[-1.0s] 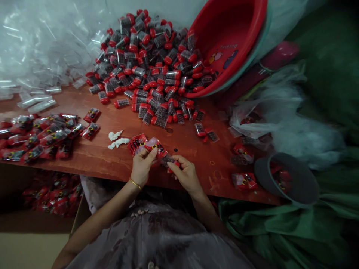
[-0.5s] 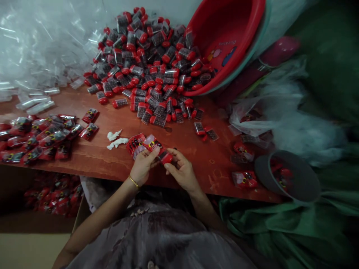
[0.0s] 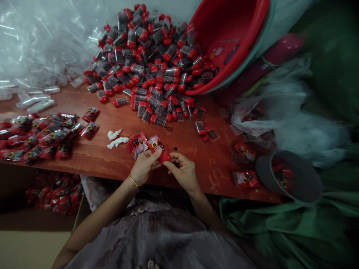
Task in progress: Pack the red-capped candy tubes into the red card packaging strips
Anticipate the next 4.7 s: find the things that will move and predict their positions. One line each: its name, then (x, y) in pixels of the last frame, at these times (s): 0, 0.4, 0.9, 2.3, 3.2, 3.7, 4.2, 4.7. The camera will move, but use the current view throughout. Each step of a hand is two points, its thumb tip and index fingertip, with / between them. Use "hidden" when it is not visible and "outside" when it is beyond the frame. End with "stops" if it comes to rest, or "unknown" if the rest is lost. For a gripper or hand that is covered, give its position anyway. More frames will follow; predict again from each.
red printed packaging pouch: (156, 147) (158, 150) (155, 152) (73, 135) (78, 147) stops
red-capped candy tube: (200, 128) (200, 128) (200, 128) (200, 127) (182, 163) (172, 167) (175, 163) (173, 157)
left hand: (164, 150)/(163, 154) (164, 149)/(161, 160) (163, 152)/(162, 157) (90, 135)/(81, 131) (185, 171)/(179, 167) (174, 170)/(173, 168) (175, 166)/(174, 164) (178, 163)/(171, 162)
right hand: (163, 162)/(166, 158) (167, 158)/(167, 157) (164, 157)/(164, 159) (200, 132)/(206, 126) (194, 154)/(181, 155) (176, 154)/(166, 154) (181, 152)/(169, 152) (180, 152)/(174, 145)

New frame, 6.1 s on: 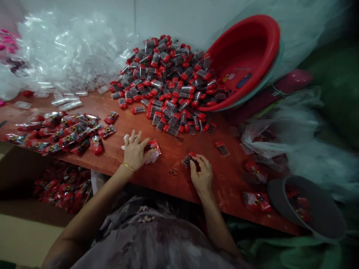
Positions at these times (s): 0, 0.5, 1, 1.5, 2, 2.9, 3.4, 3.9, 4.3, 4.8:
red-capped candy tube: (188, 159) (188, 161) (190, 159) (190, 159) (190, 159) (175, 167) (173, 165) (173, 161) (172, 160) (170, 159)
red printed packaging pouch: hidden (155, 149) (158, 154) (162, 154) (164, 154) (164, 157) (162, 156) (161, 152) (163, 148) (162, 151)
left hand: (151, 149)/(148, 140) (154, 151)/(154, 145) (162, 156)/(160, 154) (165, 152)/(159, 154) (166, 150)/(161, 153) (166, 153)/(162, 155) (169, 155)/(164, 155) (172, 156)/(167, 155) (165, 153)/(167, 163) (167, 150)/(166, 153)
right hand: (192, 162)/(191, 158) (184, 163)/(183, 157) (164, 155)/(164, 165) (176, 156)/(171, 159) (185, 161)/(192, 157) (177, 174)/(172, 161) (174, 173)/(173, 157) (175, 167)/(174, 158) (175, 165)/(174, 164) (173, 167)/(173, 165)

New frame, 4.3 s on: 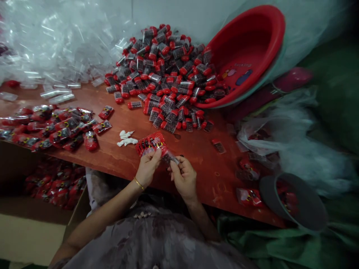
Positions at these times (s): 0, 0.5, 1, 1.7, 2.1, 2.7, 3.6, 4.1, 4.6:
red-capped candy tube: (169, 157) (167, 157) (167, 154) (161, 153) hidden hidden hidden hidden hidden
red printed packaging pouch: (160, 145) (158, 148) (162, 145) (159, 151) (113, 141) hidden hidden hidden hidden
red-capped candy tube: (218, 146) (218, 146) (218, 146) (218, 146) (218, 146) (215, 143) (189, 145) (189, 145) (195, 149)
crumpled white tissue: (127, 138) (127, 138) (127, 138) (127, 138) (127, 138) (127, 138) (131, 132) (129, 134) (129, 134)
left hand: (162, 150)/(163, 161) (165, 147)/(163, 150) (161, 149)/(163, 160) (166, 153)/(168, 154) (121, 140)/(122, 146) (104, 128)/(96, 120) (132, 133)/(128, 127) (147, 147)/(148, 144) (153, 151)/(154, 142)
right hand: (172, 162)/(171, 161) (170, 164)/(170, 162) (171, 160)/(170, 160) (164, 162)/(165, 165) (150, 159)/(152, 161) (208, 145)/(216, 139) (184, 152)/(190, 142) (184, 152)/(190, 142) (159, 153)/(155, 151)

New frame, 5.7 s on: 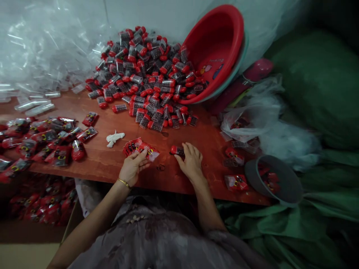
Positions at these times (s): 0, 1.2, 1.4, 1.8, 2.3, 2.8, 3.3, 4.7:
red-capped candy tube: (177, 151) (160, 161) (158, 160) (155, 156) (145, 152) (101, 141) hidden hidden
red printed packaging pouch: (149, 152) (148, 148) (147, 150) (147, 148) (140, 147) (105, 142) hidden hidden
red-capped candy tube: hidden hidden hidden hidden hidden hidden (163, 139) (171, 149)
red-capped candy tube: hidden hidden hidden hidden hidden hidden (162, 128) (168, 136)
left hand: (149, 151)/(145, 155) (155, 155)/(152, 154) (154, 153)/(154, 154) (153, 154)/(156, 157) (147, 148)/(151, 149) (112, 142)/(118, 144) (128, 145)/(127, 138) (145, 151)/(144, 153)
right hand: (176, 154)/(180, 145) (156, 163)/(159, 155) (153, 163)/(156, 154) (152, 159)/(154, 152) (152, 160)/(151, 157) (148, 139)/(151, 135) (163, 143)/(160, 135) (151, 152)/(147, 155)

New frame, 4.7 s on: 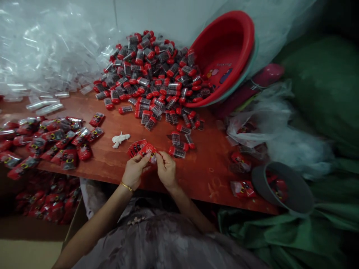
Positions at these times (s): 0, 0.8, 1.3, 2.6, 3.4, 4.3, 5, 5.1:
red-capped candy tube: (177, 152) (171, 168) (163, 169) (154, 159) (156, 154) (157, 154) (155, 155) (159, 153)
red printed packaging pouch: (150, 153) (150, 153) (152, 158) (151, 153) (153, 150) (155, 151) (153, 152) (157, 149)
left hand: (152, 153)/(150, 155) (151, 152)/(148, 158) (156, 156)/(154, 156) (163, 157)/(163, 158) (159, 158)/(160, 163) (163, 158)/(163, 162) (167, 158)/(165, 165) (162, 155)/(162, 162)
right hand: (157, 154)/(152, 157) (178, 166)/(174, 164) (172, 169)/(167, 167) unknown

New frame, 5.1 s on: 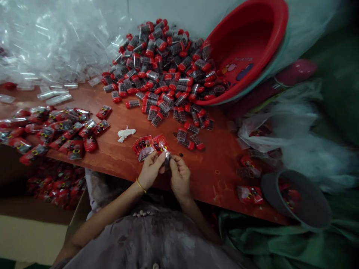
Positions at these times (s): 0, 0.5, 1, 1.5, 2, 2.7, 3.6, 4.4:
red-capped candy tube: (164, 150) (171, 155) (171, 160) (143, 148) (86, 130) hidden hidden hidden
red printed packaging pouch: (163, 146) (171, 155) (171, 160) (143, 147) (86, 130) hidden hidden hidden
red-capped candy tube: (182, 136) (182, 136) (182, 136) (182, 136) (182, 136) (179, 135) (177, 148) (179, 151)
red printed packaging pouch: hidden hidden hidden hidden (146, 148) (146, 148) (145, 147) (156, 153)
crumpled white tissue: (126, 134) (126, 134) (126, 134) (126, 134) (126, 134) (125, 134) (121, 140) (121, 140)
left hand: (168, 153)/(167, 160) (170, 162)/(173, 156) (168, 164)/(170, 158) (147, 155)/(148, 155) (92, 130)/(96, 130) (124, 138)/(121, 138) (144, 146)/(146, 142) (158, 153)/(157, 152)
right hand: (170, 160)/(166, 158) (173, 160)/(170, 157) (171, 164)/(170, 165) (170, 165)/(169, 158) (177, 157)/(175, 151) (176, 139)/(181, 132) (174, 157)/(171, 154) (161, 154)/(157, 160)

